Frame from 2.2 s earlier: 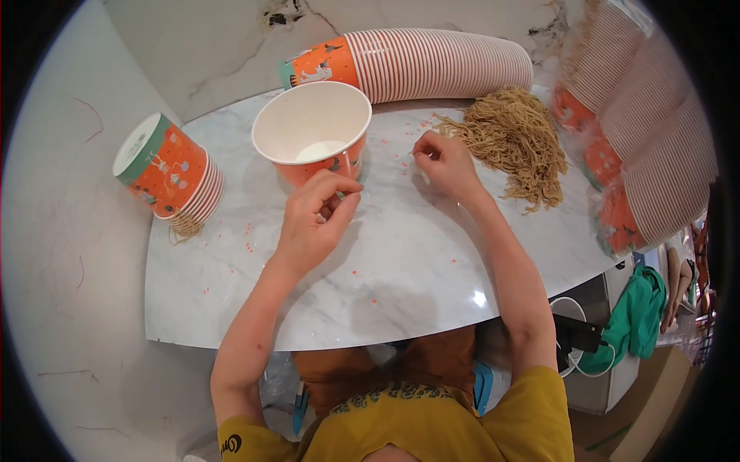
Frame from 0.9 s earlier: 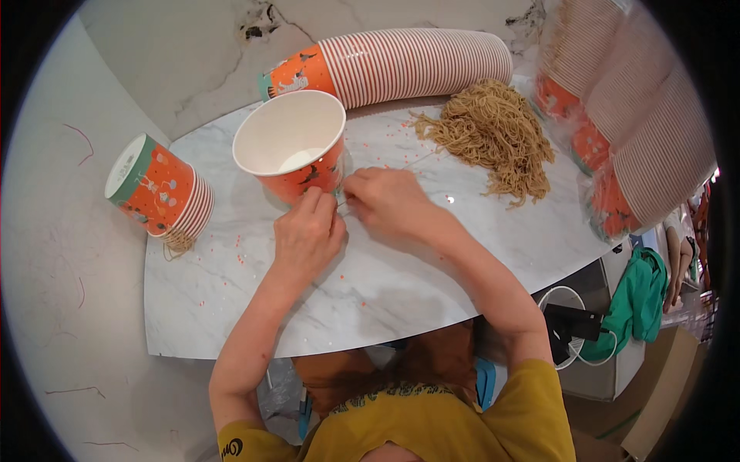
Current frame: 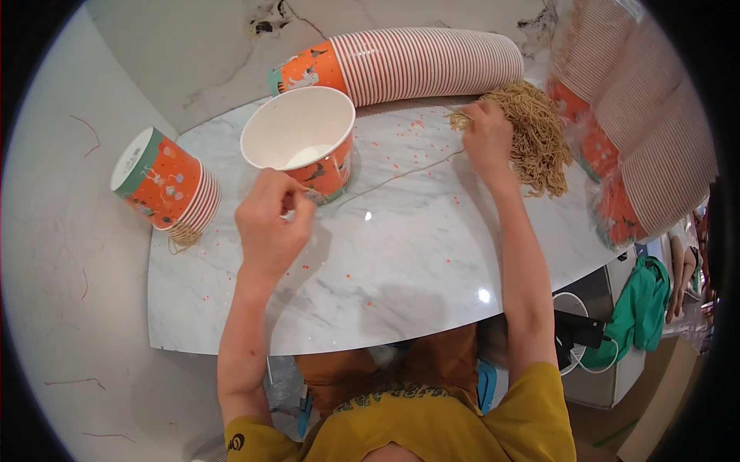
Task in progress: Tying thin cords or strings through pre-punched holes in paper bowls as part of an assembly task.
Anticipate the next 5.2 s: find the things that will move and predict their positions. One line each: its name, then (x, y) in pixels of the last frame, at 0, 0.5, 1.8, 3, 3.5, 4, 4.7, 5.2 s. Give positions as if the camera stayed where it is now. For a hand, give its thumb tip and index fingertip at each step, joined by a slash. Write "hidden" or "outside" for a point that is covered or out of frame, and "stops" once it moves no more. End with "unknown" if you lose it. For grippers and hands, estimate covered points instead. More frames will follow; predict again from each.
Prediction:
thin tan string: (376, 186) (359, 192) (362, 184) (342, 199) (349, 197) (347, 199) (344, 198) (341, 203)
left hand: (293, 192)/(290, 194) (307, 199)/(307, 194) (322, 207)/(325, 192) (323, 205)/(324, 207) (334, 206)/(333, 189) (331, 205)/(334, 198) (328, 204)/(328, 200) (327, 204)/(333, 212)
right hand: (470, 125)/(464, 112) (337, 198)/(330, 195) (361, 183)/(366, 186) (339, 201)/(342, 198) (346, 204)/(351, 198) (345, 206)/(350, 200) (345, 202)/(347, 196) (349, 208)/(347, 204)

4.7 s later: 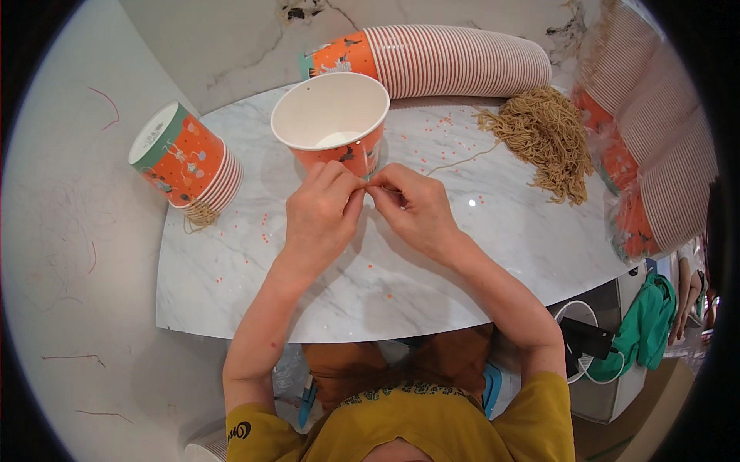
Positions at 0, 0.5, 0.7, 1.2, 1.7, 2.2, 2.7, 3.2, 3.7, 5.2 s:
orange paper bowl with white inside: (332, 126) (332, 126) (332, 126) (332, 126) (332, 126) (331, 133) (335, 143) (336, 144) (331, 153) (355, 121)
thin tan string: (375, 187) (371, 192) (371, 193) (372, 191) (384, 177) (401, 167) (401, 166) (397, 167) (389, 166) (375, 182)
left hand: (357, 191)/(358, 187) (356, 191)/(360, 201) (358, 195)/(358, 203) (359, 196)/(354, 198) (349, 182)/(357, 166) (344, 155)/(348, 141) (357, 169)/(364, 154) (360, 174)/(369, 156) (360, 156)/(369, 157) (340, 170)/(342, 166)
right hand: (375, 191)/(377, 185) (378, 198)/(377, 193) (379, 198)/(373, 192) (373, 195)/(374, 190) (370, 181)/(373, 185) (385, 160)/(385, 164) (382, 162)/(386, 167) (381, 165)/(384, 168) (376, 166)/(378, 171) (367, 169)/(366, 175)

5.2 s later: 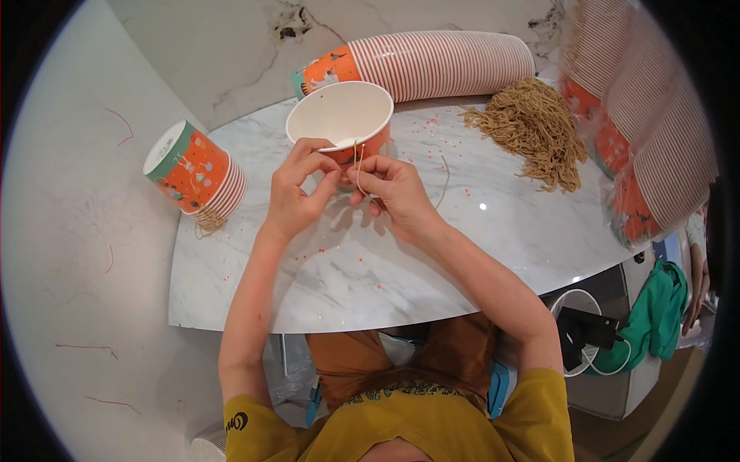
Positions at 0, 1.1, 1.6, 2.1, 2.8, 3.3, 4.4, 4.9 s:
thin tan string: (361, 181) (352, 181) (350, 183) (350, 182) (343, 182) (336, 167) stops
left hand: (329, 173)/(330, 169) (341, 169)/(340, 168) (338, 175)/(340, 175) (344, 179)/(341, 178) (330, 171)/(331, 176) stops
right hand: (352, 170)/(352, 176) (357, 182)/(361, 184) (356, 182)/(355, 182) (356, 185)/(357, 180) (347, 194)/(349, 188) (343, 173)/(347, 168) (345, 180)/(339, 172) (350, 176)/(344, 172)

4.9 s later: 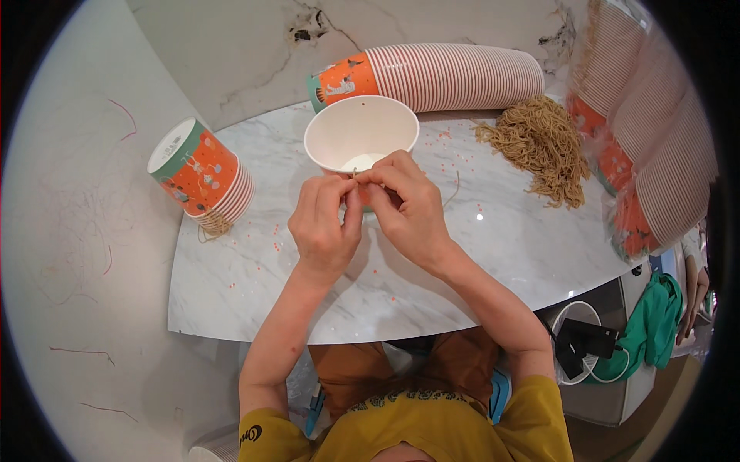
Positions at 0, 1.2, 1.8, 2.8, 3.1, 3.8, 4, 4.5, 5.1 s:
thin tan string: (356, 179) (360, 187) (366, 187) (364, 203) (359, 195) (358, 209) (358, 195) (360, 203) (366, 207)
left hand: (349, 187)/(349, 182) (354, 190)/(360, 194) (348, 186)/(356, 190) (346, 184)/(352, 188) (349, 186)/(354, 189) (347, 185)/(352, 188) (351, 185)/(357, 186) (346, 184)/(352, 189) (344, 185)/(350, 186)
right hand: (371, 188)/(365, 183) (368, 194)/(370, 187) (377, 184)/(372, 190) (380, 190)/(376, 197) (360, 208)/(362, 208) (367, 185)/(359, 197) (366, 182)/(356, 199) (365, 194)/(358, 208) (364, 193)/(352, 213)

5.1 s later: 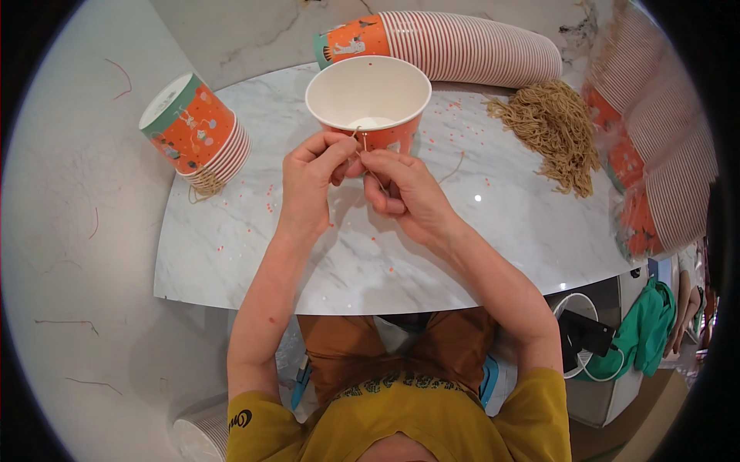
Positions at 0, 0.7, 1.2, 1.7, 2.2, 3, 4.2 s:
orange paper bowl with white inside: (368, 109) (366, 109) (366, 111) (388, 114) (388, 115) (389, 113) (380, 112)
thin tan string: (369, 169) (358, 164) (353, 171) (360, 161) (357, 166) (361, 160) (337, 204)
left hand: (347, 143)/(353, 145) (340, 138)/(345, 144) (336, 136)/(340, 141) (351, 152)/(354, 159) (358, 149)/(360, 160) (354, 163)/(355, 167) (348, 149)/(348, 155)
right hand: (368, 152)/(354, 174) (365, 170)/(350, 182) (360, 182)/(348, 195) (363, 172)/(352, 185) (362, 180)/(350, 193) (366, 176)/(356, 190) (347, 233)/(355, 229)

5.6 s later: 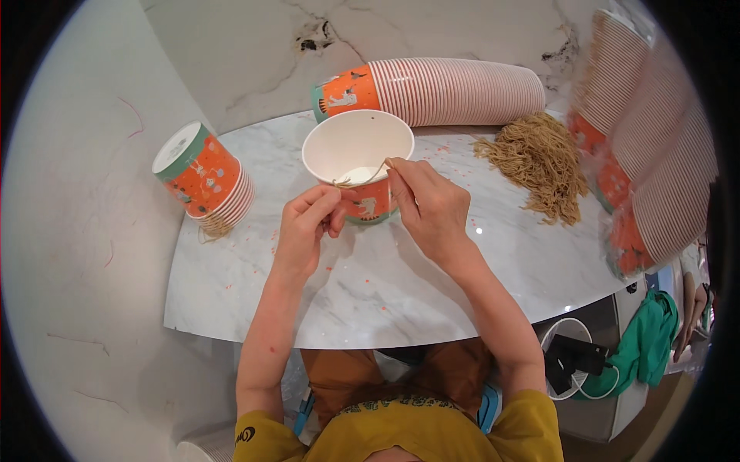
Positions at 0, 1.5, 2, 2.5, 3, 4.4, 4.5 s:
orange paper bowl with white inside: (358, 163) (343, 169) (350, 163) (341, 154) stops
thin tan string: (380, 170) (365, 161) (379, 154) (363, 165) (397, 174) (372, 184) (371, 185)
left hand: (332, 191)/(349, 197) (315, 184)/(310, 177) (350, 189)/(345, 176) (341, 203)/(341, 198) (359, 206)/(372, 212) (352, 216)/(356, 208) (351, 215)/(355, 207)
right hand: (393, 179)/(394, 169) (395, 177)/(389, 167) (398, 176)/(395, 159) (372, 195)/(366, 202) (411, 160)/(398, 165) (368, 214)/(371, 207) (369, 212)/(372, 207)

